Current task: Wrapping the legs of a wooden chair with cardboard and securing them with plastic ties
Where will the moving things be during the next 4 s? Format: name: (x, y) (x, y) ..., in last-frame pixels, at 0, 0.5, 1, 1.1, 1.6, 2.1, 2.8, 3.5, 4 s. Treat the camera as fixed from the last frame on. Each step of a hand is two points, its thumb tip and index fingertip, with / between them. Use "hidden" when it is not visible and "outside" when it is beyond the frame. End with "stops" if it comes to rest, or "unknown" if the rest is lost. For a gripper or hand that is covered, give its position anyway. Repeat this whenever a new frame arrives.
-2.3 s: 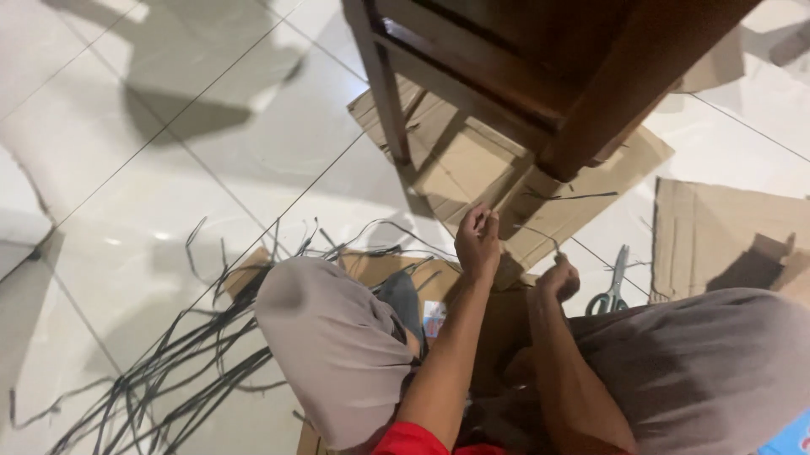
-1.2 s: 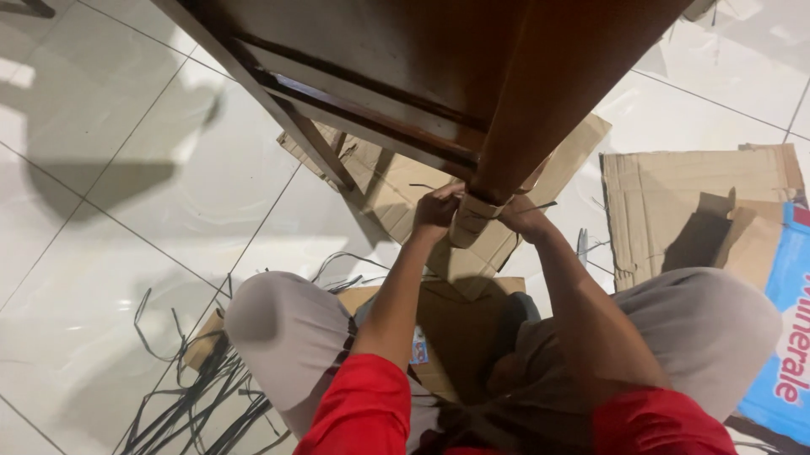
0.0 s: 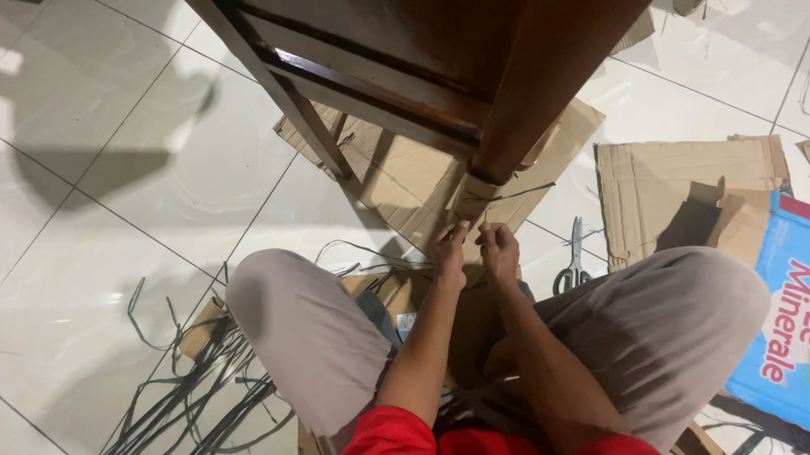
black plastic tie strip: (481, 220) (474, 227) (475, 225) (475, 226) (470, 224) stops
right hand: (484, 224)/(481, 233) (474, 234)/(469, 241) (484, 239)/(476, 239) (485, 238)/(478, 238) (478, 237)/(475, 239) (474, 243)/(476, 248) (477, 238)/(472, 225) (474, 233)/(473, 234) (473, 230)/(477, 231)

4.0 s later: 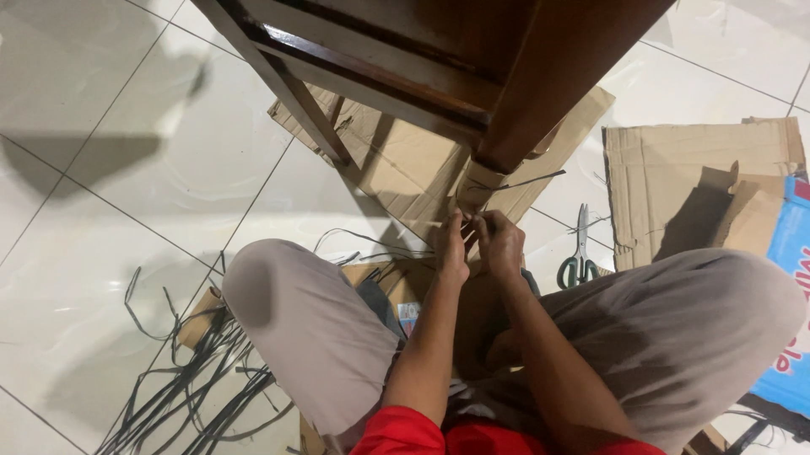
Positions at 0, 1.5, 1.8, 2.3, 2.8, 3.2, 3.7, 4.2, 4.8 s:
black plastic tie strip: (470, 216) (484, 207) (488, 205) (489, 204) (488, 213) (487, 218) (485, 216) (484, 204) (478, 207)
left hand: (458, 211)/(469, 216) (467, 216)/(469, 217) (471, 217)/(479, 213) (473, 216)/(485, 217) (483, 223)/(489, 220) (480, 230)/(484, 226) (476, 225)/(479, 221) (472, 223)/(481, 219) (463, 210)/(464, 209)
right hand: (475, 220)/(479, 221) (507, 201)/(507, 217) (510, 197)/(508, 209) (507, 200)/(508, 199) (519, 200)/(514, 203) (515, 201)/(516, 199) (507, 188)/(508, 182) (506, 190)/(504, 190) (488, 206)/(490, 213)

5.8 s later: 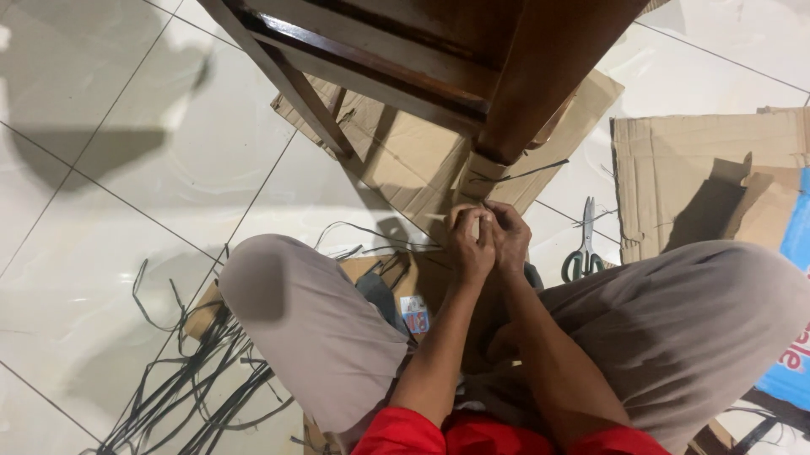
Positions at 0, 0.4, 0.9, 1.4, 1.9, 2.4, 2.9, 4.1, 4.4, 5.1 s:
left hand: (489, 215)/(489, 215) (474, 209)/(478, 205) (477, 207)/(477, 208) (481, 210)/(479, 209) (478, 211)/(479, 209) (474, 211)/(477, 214) (473, 213)/(476, 207) (469, 207)/(471, 208) (465, 207)/(469, 210) (489, 207)/(484, 210)
right hand: (485, 212)/(487, 203) (483, 210)/(486, 203) (483, 217)/(483, 207) (488, 203)/(491, 207) (488, 206)/(487, 207) (481, 211)/(482, 205) (483, 211)/(479, 207) (500, 204)/(498, 211) (501, 206)/(500, 215) (502, 209)/(501, 219)

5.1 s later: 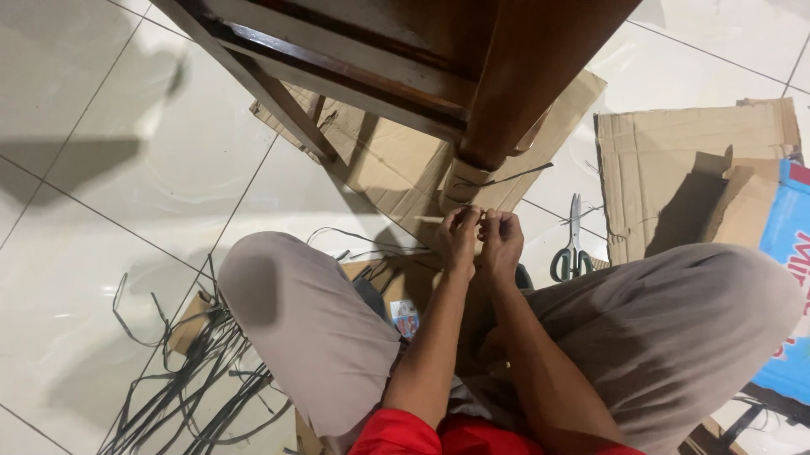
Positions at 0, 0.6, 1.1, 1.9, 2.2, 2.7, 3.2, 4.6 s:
black plastic tie strip: hidden hidden hidden (258, 256) (258, 256) (258, 256) (258, 261) (232, 237)
left hand: (479, 208)/(475, 210) (473, 203)/(470, 209) (474, 213)/(469, 210) (423, 233)/(421, 233) (380, 250)/(384, 248) (336, 264)/(335, 259) (292, 279)/(287, 274) (262, 251)/(259, 248)
right hand: (493, 209)/(491, 219) (492, 214)/(487, 224) (500, 228)/(497, 236) (439, 237)/(439, 246) (400, 244)/(404, 251) (350, 269)/(357, 270) (337, 287)/(342, 288) (294, 267)/(291, 274)

